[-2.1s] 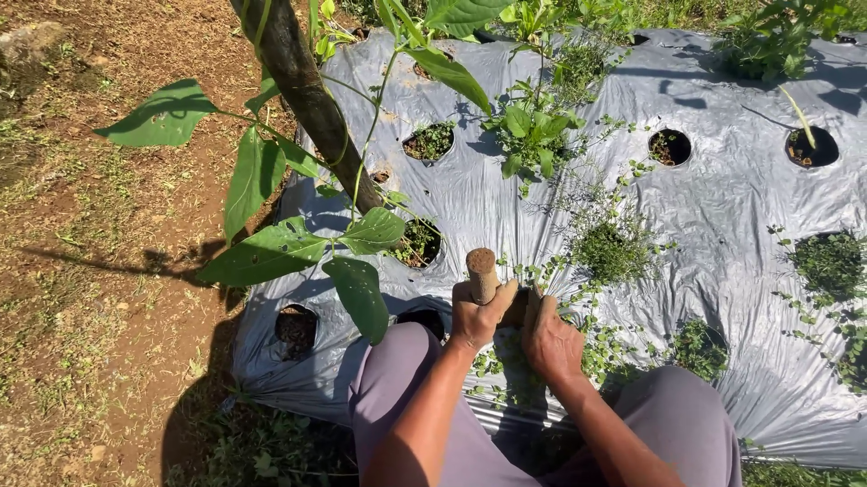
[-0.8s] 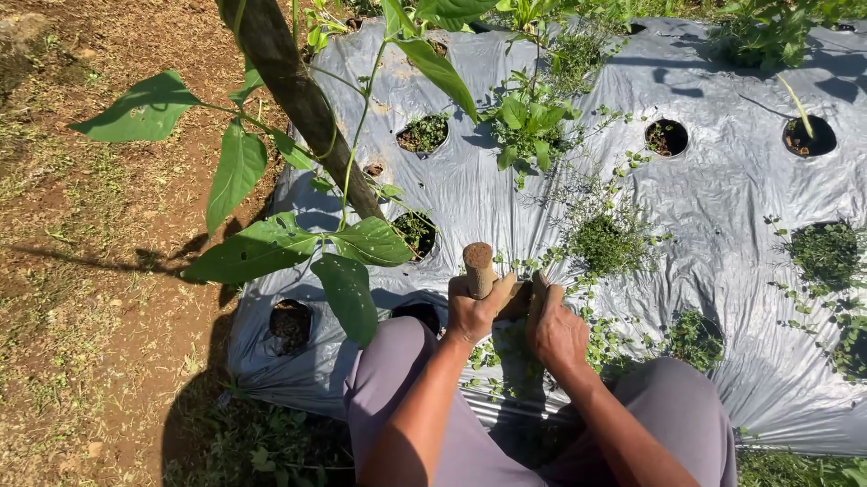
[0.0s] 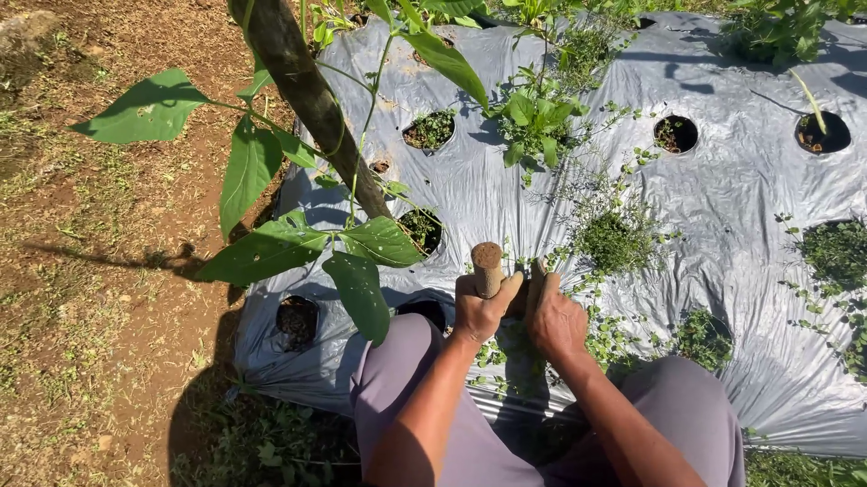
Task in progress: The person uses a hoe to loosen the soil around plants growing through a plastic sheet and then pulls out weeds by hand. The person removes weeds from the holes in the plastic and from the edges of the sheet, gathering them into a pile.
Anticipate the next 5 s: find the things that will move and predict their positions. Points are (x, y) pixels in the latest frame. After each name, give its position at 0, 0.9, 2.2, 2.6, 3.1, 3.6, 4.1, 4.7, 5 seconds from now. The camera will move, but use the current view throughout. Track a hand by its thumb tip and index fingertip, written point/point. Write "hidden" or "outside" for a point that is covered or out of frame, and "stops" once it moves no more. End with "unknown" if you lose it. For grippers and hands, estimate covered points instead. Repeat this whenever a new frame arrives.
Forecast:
left hand: (519, 275)/(508, 302) (517, 272)/(509, 299) (510, 267)/(500, 298) (514, 271)/(504, 301) (515, 269)/(504, 299) (514, 273)/(508, 292) (516, 276)/(511, 287) (517, 285)/(512, 280) (515, 277)/(509, 290)
right hand: (537, 306)/(546, 295) (522, 300)/(530, 287) (506, 317)/(513, 294) (515, 304)/(527, 294) (530, 313)/(540, 301) (538, 297)/(551, 302) (544, 292)/(558, 300) (536, 300)/(550, 307) (530, 308)/(547, 310)

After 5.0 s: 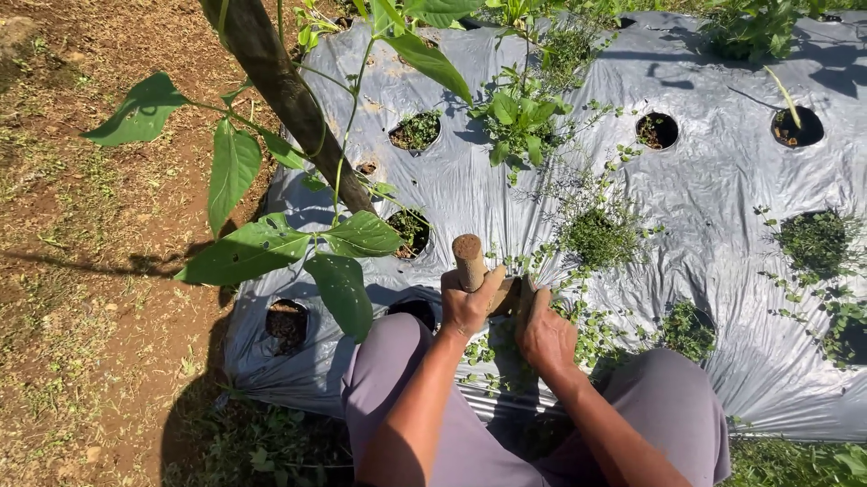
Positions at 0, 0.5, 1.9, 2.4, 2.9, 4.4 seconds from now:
small hoe with wooden handle: (475, 277) (477, 281) (454, 292) (457, 287) (529, 305) (752, 284)
flat tan stone: (527, 288) (533, 270) (563, 285) (508, 264) stops
left hand: (503, 275)/(498, 288) (503, 272)/(499, 293) (468, 268)/(446, 283) (473, 267)/(467, 293) (566, 310)/(537, 321) (549, 324)/(559, 312)
right hand: (521, 306)/(537, 307) (523, 286)/(541, 282) (572, 286)/(566, 295) (548, 271)/(546, 264) (597, 289)/(578, 288) (672, 318)/(670, 335)

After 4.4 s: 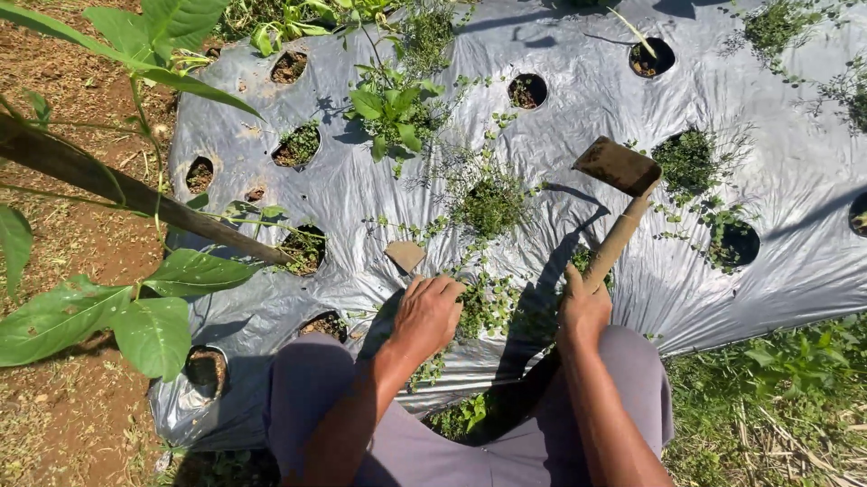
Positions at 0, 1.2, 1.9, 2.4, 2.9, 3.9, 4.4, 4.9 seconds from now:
small hoe with wooden handle: (629, 219) (619, 236) stops
round-leaved weed clump with soil: (480, 307) (480, 307) (452, 318) (447, 328) (454, 331) (457, 336) (475, 311) (467, 309)
left hand: (457, 305)/(464, 290) (448, 323)/(446, 319) (450, 326)/(450, 315) (446, 336)/(450, 325) (452, 342)/(445, 336) (455, 347)/(444, 347) (464, 342)/(451, 324) (461, 337)/(451, 318)
right hand: (569, 269)/(576, 285) (463, 316)/(484, 310) (469, 301)/(474, 307) (457, 315)/(469, 310) (462, 315)/(472, 310) (458, 313)/(473, 309) (500, 287)/(500, 302) (463, 334)/(481, 310)

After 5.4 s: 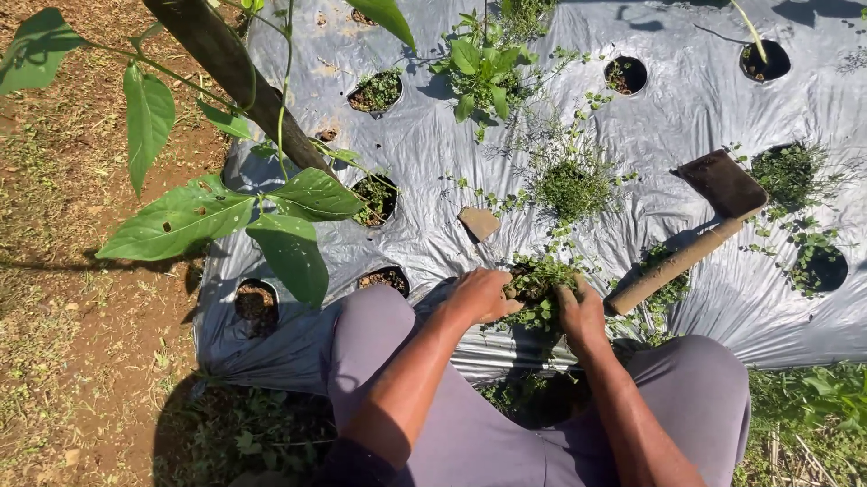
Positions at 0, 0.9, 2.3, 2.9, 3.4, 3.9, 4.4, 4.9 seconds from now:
round-leaved weed clump with soil: (539, 285) (513, 365) stops
left hand: (518, 307)/(508, 300) (514, 309)/(510, 301) (512, 318)/(514, 307) (513, 322)/(512, 317) (521, 305)/(522, 298) (532, 256)/(537, 251) (553, 220)/(545, 203) (557, 246)/(544, 218)
right hand: (564, 290)/(575, 278) (528, 380)/(523, 362) (575, 289)/(576, 310) (542, 300)/(548, 295) (562, 263)/(559, 274) (555, 235)/(570, 234) (603, 197)/(601, 204) (565, 227)/(572, 209)

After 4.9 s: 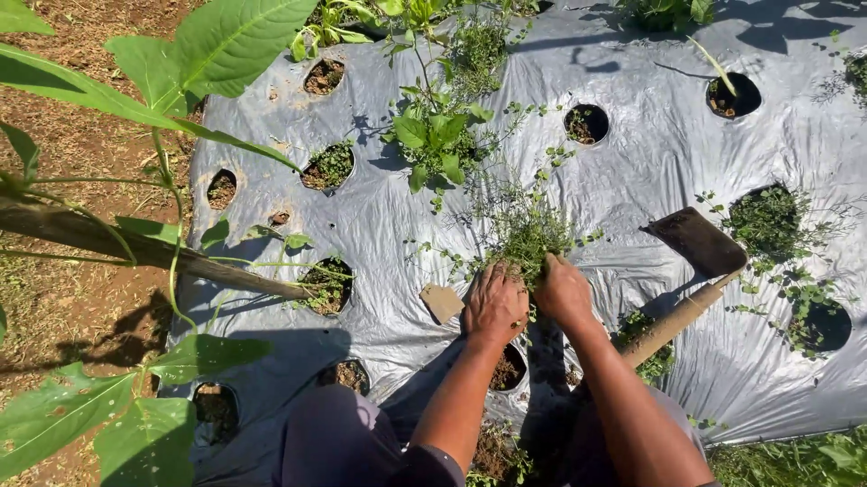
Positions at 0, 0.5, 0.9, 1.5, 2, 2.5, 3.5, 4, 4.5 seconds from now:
bushy fine-leaved weed clump: (528, 239) (545, 233) (521, 230) (523, 225) (499, 236) (585, 212) (511, 239) (556, 217) (494, 242)
left hand: (529, 310)/(515, 279) (523, 288)/(519, 265) (524, 285)/(512, 261) (521, 292)/(513, 264) (518, 289)/(505, 263) (517, 293)/(514, 264) (520, 295)/(512, 275) (523, 301)/(514, 272) (531, 304)/(509, 264)
right hand: (539, 283)/(546, 261) (564, 277)/(579, 272) (533, 275)/(547, 257) (536, 249)/(545, 260) (532, 268)/(534, 274) (577, 272)/(579, 274) (543, 279)/(556, 272) (560, 259)/(576, 243) (533, 281)/(540, 272)

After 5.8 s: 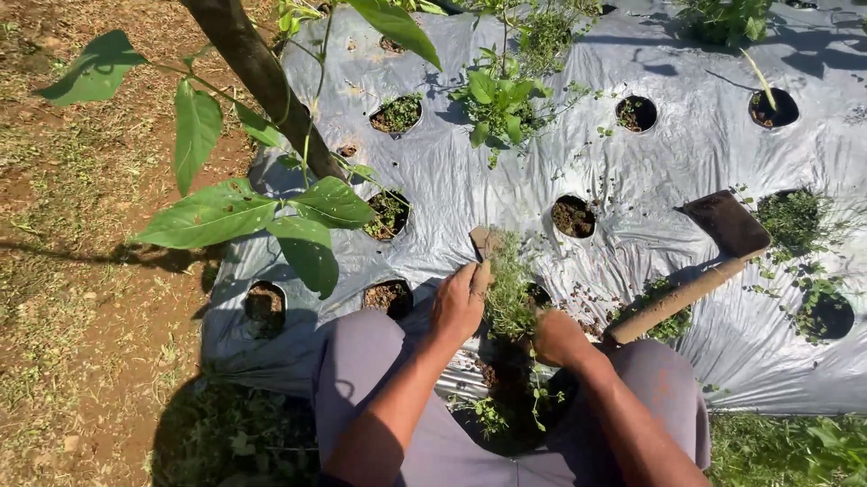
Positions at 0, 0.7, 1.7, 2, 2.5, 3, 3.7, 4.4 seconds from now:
bushy fine-leaved weed clump: (511, 295) (455, 314) (461, 365) stops
left hand: (484, 264)/(489, 277) (393, 235)/(386, 237) (401, 258)/(394, 243) (406, 249)/(387, 241) (397, 237)/(377, 237) (398, 245)/(382, 244) (391, 233)/(360, 236) (382, 237)/(362, 232)
right hand: (537, 335)/(540, 340) (482, 332)/(484, 326) (397, 219)/(398, 201) (403, 214)/(401, 212) (416, 200)/(408, 176) (388, 212)/(382, 221) (420, 236)/(408, 216) (385, 236)/(393, 240)

